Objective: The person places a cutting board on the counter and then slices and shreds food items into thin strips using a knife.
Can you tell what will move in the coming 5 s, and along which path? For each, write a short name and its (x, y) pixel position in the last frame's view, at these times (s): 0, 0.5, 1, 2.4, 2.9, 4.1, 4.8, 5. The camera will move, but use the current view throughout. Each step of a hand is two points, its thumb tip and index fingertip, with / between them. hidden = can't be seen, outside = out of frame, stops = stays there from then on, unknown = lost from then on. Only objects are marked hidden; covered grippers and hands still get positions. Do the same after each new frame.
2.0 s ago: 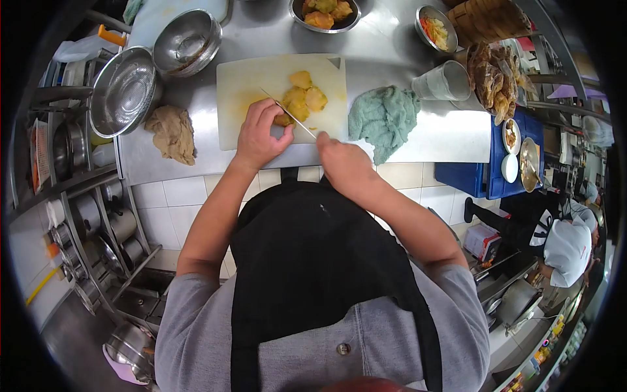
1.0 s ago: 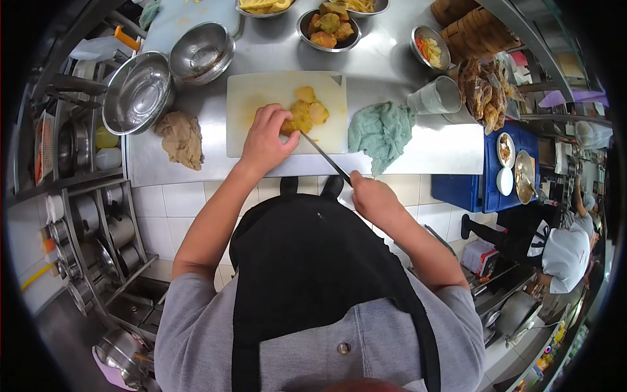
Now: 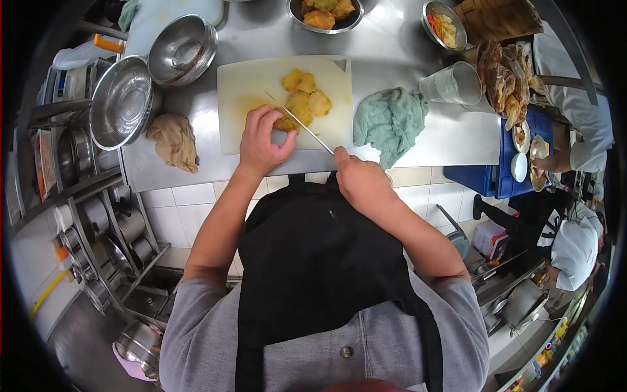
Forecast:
black-handled kitchen knife: (311, 132) (312, 139) (309, 135) (328, 153) (359, 168) (358, 151) (329, 165) (328, 163)
chunk of yellow pickled vegetable: (284, 122) (283, 123) (283, 123) (277, 123) hidden (241, 113) stops
stack of yellow vegetable slices: (298, 80) (298, 80) (298, 80) (298, 80) (298, 80) (302, 78) (281, 135) (281, 134)
left hand: (291, 133)/(280, 114) (290, 133)/(279, 115) (290, 132)/(280, 114) (284, 126)/(276, 104) (288, 119)/(292, 102) (296, 80)/(300, 71) (273, 136)/(268, 118) (275, 142)/(274, 126)
right hand: (342, 172)/(345, 163) (346, 176)/(343, 166) (341, 172)/(340, 163) (364, 189)/(363, 182) (382, 205)/(383, 196) (365, 188)/(371, 180) (354, 200)/(357, 187) (352, 195)/(355, 183)

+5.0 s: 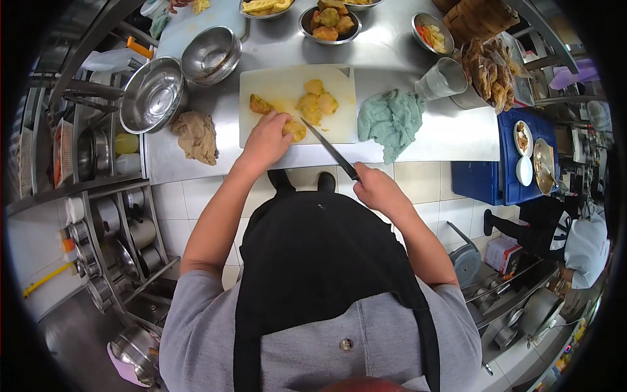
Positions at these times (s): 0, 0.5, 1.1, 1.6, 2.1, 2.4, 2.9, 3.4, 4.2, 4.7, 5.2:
black-handled kitchen knife: (335, 155) (330, 146) (332, 136) stops
steel bowl of yellow shredded strips: (359, 2) (359, 2) (359, 2) outside (388, 32) (387, 39) stops
thin yellow vegetable slice: (313, 86) (313, 86) (313, 86) (313, 86) (313, 86) (313, 86) (313, 86) (313, 86) (325, 82) (317, 78) (298, 123)
left hand: (288, 135)/(287, 122) (292, 135)/(289, 123) (284, 120)/(285, 109) (370, 14)/(371, 8) (378, 61)/(382, 50) (285, 122)/(284, 111) (281, 115)/(278, 102) (294, 129)/(290, 125) (322, 88)/(315, 78) (311, 75)/(307, 72) (295, 124)/(295, 118)
right hand: (358, 184)/(361, 174) (353, 177)/(357, 170) (351, 169)/(353, 160) stops

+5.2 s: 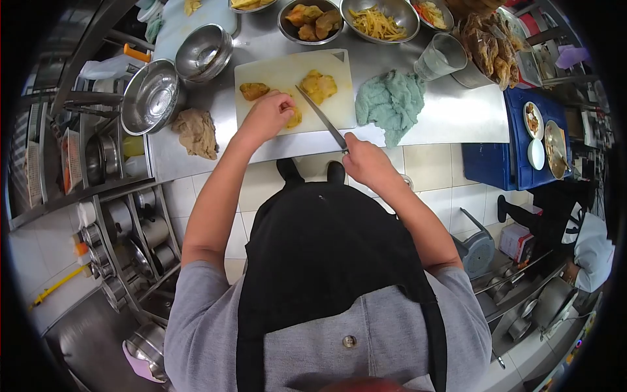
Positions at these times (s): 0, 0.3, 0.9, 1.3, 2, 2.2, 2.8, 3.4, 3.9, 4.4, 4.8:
black-handled kitchen knife: (328, 125) (324, 133) (311, 137) (310, 138) (310, 141) (312, 145) (312, 141) (309, 137) (312, 142) (311, 140) (305, 127)
left hand: (290, 113)/(290, 107) (288, 125)/(288, 115) (289, 132)/(293, 122) stops
right hand: (350, 155)/(353, 147) (344, 165)/(349, 157) (327, 178)/(330, 171) (329, 184)/(330, 177) (328, 187)/(329, 180) (329, 191)/(330, 182) (327, 183)/(329, 175) (327, 180)/(327, 170) (332, 185)/(332, 176) (332, 184)/(332, 175) (325, 164)/(326, 156)

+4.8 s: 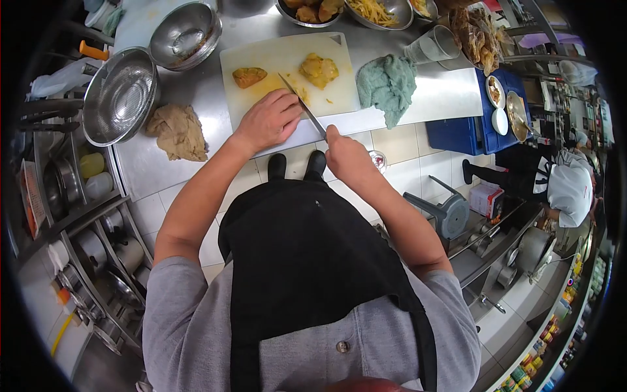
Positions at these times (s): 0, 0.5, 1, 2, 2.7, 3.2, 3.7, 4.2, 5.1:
black-handled kitchen knife: (309, 113) (318, 125) (316, 120) (310, 115) (313, 118) (307, 115) (304, 116) (309, 123) (309, 118)
right hand: (334, 150)/(334, 141) (346, 168)/(346, 158) (344, 160)/(343, 150) (339, 156)/(338, 145) (344, 160)/(343, 149) (337, 152)/(336, 144) (334, 152)/(332, 143) (339, 162)/(339, 152) (338, 159)/(337, 149)

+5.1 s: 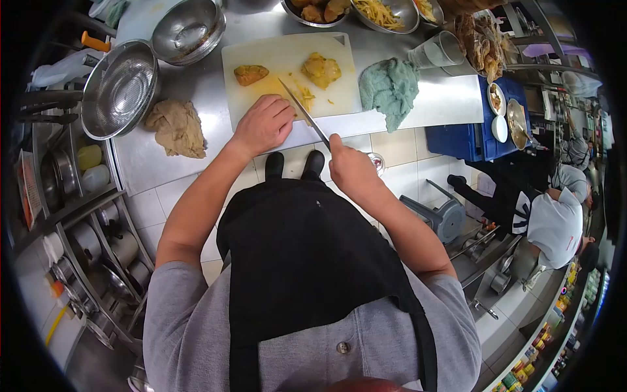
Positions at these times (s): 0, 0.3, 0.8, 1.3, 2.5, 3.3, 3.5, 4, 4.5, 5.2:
black-handled kitchen knife: (310, 119) (312, 130) (313, 130) (308, 125) (303, 123) (306, 130) (296, 121) (299, 125) (299, 125) (327, 122)
right hand: (337, 161)/(337, 151) (341, 170)/(340, 159) (345, 172)/(345, 160) (342, 167)/(340, 155) (335, 161)/(334, 150) (339, 166)/(337, 154) (329, 160)/(327, 148) (334, 163)/(332, 152) (333, 163)/(331, 152) (346, 140)/(344, 127)

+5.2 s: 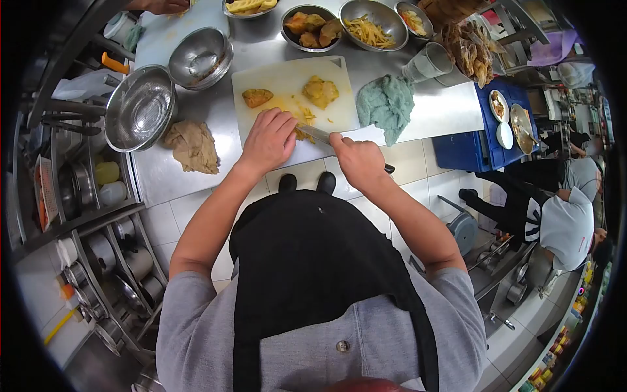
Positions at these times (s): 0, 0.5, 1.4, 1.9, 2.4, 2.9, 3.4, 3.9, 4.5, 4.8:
black-handled kitchen knife: (328, 139) (320, 118) (302, 73) (316, 76) stops
left hand: (291, 136)/(296, 121) (270, 150)/(275, 133) (260, 154)/(255, 139) stops
right hand: (346, 155)/(342, 142) (347, 146)/(346, 137) (329, 87)/(331, 76) unknown

